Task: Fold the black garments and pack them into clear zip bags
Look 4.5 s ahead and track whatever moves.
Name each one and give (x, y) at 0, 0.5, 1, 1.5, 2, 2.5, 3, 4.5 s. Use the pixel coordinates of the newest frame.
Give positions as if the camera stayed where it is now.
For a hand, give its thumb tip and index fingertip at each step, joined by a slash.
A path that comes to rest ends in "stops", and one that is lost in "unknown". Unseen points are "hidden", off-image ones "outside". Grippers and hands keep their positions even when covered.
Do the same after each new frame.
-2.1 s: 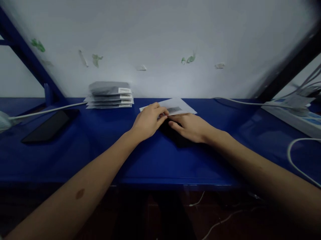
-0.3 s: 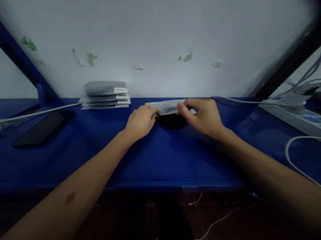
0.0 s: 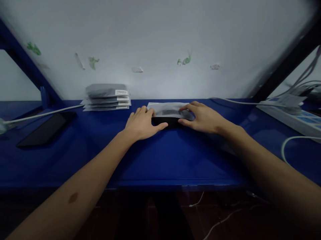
black garment: (168, 122) (167, 119) (171, 119) (171, 121) (167, 113) hidden hidden hidden
frosted zip bag with label: (167, 110) (168, 109) (169, 111) (168, 109) (167, 106) (164, 121) (143, 128) (102, 84)
left hand: (165, 123)/(154, 118) (148, 118)/(154, 114) (153, 125)/(160, 116) (160, 120)/(162, 121) (156, 109)/(158, 112) (163, 108)/(162, 108) (165, 123)/(161, 112) (77, 71)/(76, 84)
right hand: (179, 120)/(180, 111) (180, 117)/(178, 112) (186, 112)/(184, 111) (170, 122)/(166, 115) (175, 111)/(173, 111) (187, 112)/(185, 111) (183, 112)/(180, 112) (182, 114)/(181, 116)

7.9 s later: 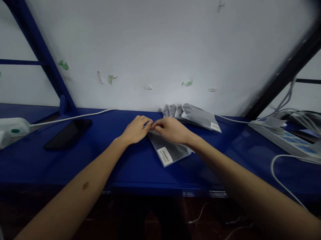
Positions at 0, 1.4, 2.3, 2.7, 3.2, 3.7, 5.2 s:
black garment: hidden hidden hidden hidden (166, 149) (174, 143) (169, 138)
frosted zip bag with label: (170, 145) (165, 148) (158, 143) (160, 144) (165, 148) (167, 144) (118, 138)
left hand: (152, 123)/(154, 124) (170, 141)/(161, 129) (159, 135)/(158, 127) (164, 137)/(159, 127) (170, 142)/(166, 128) (166, 136)/(160, 126) (146, 128)/(143, 127)
right hand: (158, 127)/(155, 133) (183, 150)/(188, 157) (176, 133)/(174, 132) (174, 133)/(172, 134) (169, 134)/(173, 140) (181, 129)/(183, 132) (171, 137)/(181, 142)

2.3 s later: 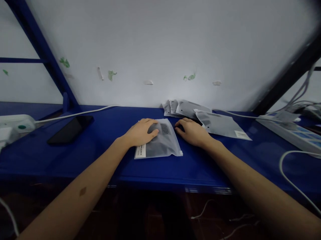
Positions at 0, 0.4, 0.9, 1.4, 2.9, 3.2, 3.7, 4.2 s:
black garment: hidden hidden (166, 146) (174, 140) (168, 134) (168, 134) (167, 130) (169, 131)
frosted zip bag with label: (157, 139) (159, 140) (164, 144) (167, 140) (119, 135) (99, 133) stops
left hand: (158, 131)/(158, 123) (164, 133)/(160, 123) (169, 138)/(166, 124) (165, 132)/(160, 123) (146, 124)/(143, 124) (158, 131)/(156, 134) (153, 133)/(159, 138) (152, 132)/(154, 138)
right hand: (177, 129)/(175, 128) (174, 130)/(173, 131) (169, 131)/(173, 136) (181, 125)/(184, 128) (171, 133)/(181, 138) (170, 133)/(179, 138) (163, 136)/(172, 134) (180, 122)/(181, 117)

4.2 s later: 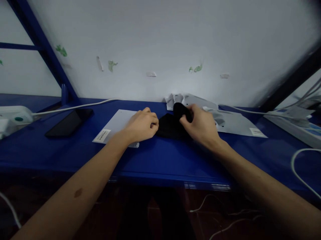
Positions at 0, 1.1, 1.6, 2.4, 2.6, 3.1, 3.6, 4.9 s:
black garment: (172, 125) (167, 123) (168, 122) (166, 120) (168, 121) (171, 135) (169, 137) (174, 140)
left hand: (154, 125)/(156, 131) (139, 114)/(135, 119) (136, 115)/(137, 112) (132, 110)/(133, 111) (130, 110)/(131, 109) (123, 151)/(126, 149) (123, 156)/(127, 149) (149, 126)/(151, 125)
right hand: (184, 115)/(185, 110) (202, 120)/(200, 121) (204, 114)/(203, 113) (205, 112)/(204, 108) (210, 112)/(206, 108) (226, 155)/(214, 151) (224, 151)/(215, 152) (207, 131)/(202, 128)

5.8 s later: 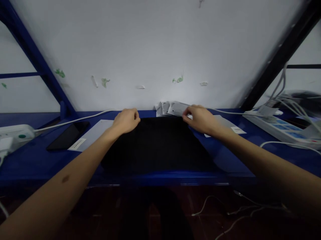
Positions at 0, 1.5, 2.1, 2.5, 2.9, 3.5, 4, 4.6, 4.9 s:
left hand: (136, 118)/(138, 119) (143, 128)/(145, 127) (143, 129)/(144, 127) (143, 128)/(144, 127) (143, 129)/(144, 128) (144, 122)/(142, 125) (140, 121)/(140, 122) (144, 121)/(141, 125) (144, 126)/(144, 128)
right hand: (184, 117)/(183, 119) (177, 127)/(175, 125) (177, 127)/(175, 125) (177, 127)/(175, 125) (177, 127)/(175, 126) (179, 120)/(177, 120) (182, 118)/(180, 118) (184, 118)/(183, 122) (181, 122)/(183, 124)

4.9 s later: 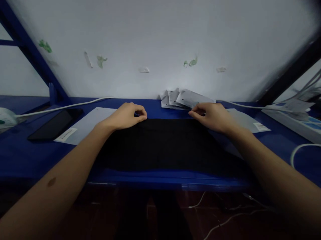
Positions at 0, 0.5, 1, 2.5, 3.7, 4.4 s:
black garment: (167, 145) (168, 143) (168, 143) (168, 143) (166, 142) (165, 127)
left hand: (146, 117)/(146, 119) (146, 120)/(147, 121) (148, 119)/(147, 120) (150, 122)/(148, 123) (121, 149)/(121, 148) (114, 114)/(115, 115)
right hand: (191, 114)/(191, 117) (191, 118)/(188, 120) (190, 114)/(191, 117) (188, 119)/(193, 123) (217, 150)/(217, 149) (209, 115)/(210, 120)

